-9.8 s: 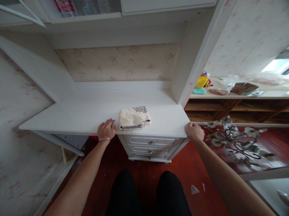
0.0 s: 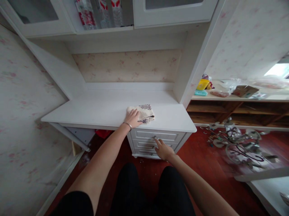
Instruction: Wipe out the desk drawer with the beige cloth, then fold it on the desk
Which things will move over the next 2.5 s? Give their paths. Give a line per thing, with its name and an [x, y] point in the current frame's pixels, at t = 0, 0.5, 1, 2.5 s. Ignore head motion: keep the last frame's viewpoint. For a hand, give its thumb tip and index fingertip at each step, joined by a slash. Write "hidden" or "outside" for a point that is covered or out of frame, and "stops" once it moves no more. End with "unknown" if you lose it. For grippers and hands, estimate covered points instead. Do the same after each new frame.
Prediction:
left hand: [142, 122]/[140, 113] [138, 118]/[139, 115] [139, 120]/[139, 119] [139, 120]/[139, 117]
right hand: [156, 149]/[155, 139] [156, 145]/[153, 137] [135, 126]/[131, 129] [153, 139]/[152, 138]

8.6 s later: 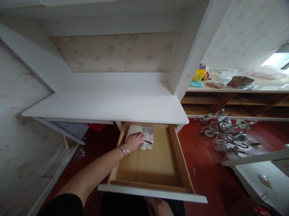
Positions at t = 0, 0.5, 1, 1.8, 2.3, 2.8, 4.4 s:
beige patterned cloth: [142, 136] [150, 136] [160, 145] [142, 167] [139, 137] [159, 136] [139, 140]
left hand: [138, 142]/[144, 138] [150, 145]/[155, 136] [161, 155]/[165, 150] [138, 179]/[145, 176] [136, 145]/[144, 140] [160, 144]/[166, 139] [136, 146]/[143, 144]

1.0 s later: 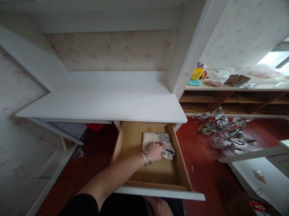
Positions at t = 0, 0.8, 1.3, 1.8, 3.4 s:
beige patterned cloth: [158, 144] [141, 166] [137, 136] [158, 135] [138, 139]
left hand: [160, 154]/[163, 148] [137, 178]/[144, 175] [135, 144]/[142, 139] [158, 143]/[164, 138] [135, 145]/[142, 143]

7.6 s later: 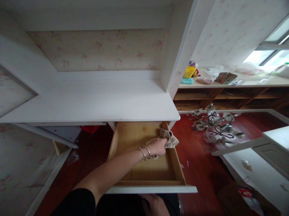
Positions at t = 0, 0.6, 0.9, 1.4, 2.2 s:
beige patterned cloth: [165, 140] [153, 174] [126, 169] [120, 134] [114, 172]
left hand: [163, 151]/[168, 146] [141, 180]/[144, 181] [124, 172]/[122, 174] [122, 138]/[122, 141] [101, 185]/[113, 183]

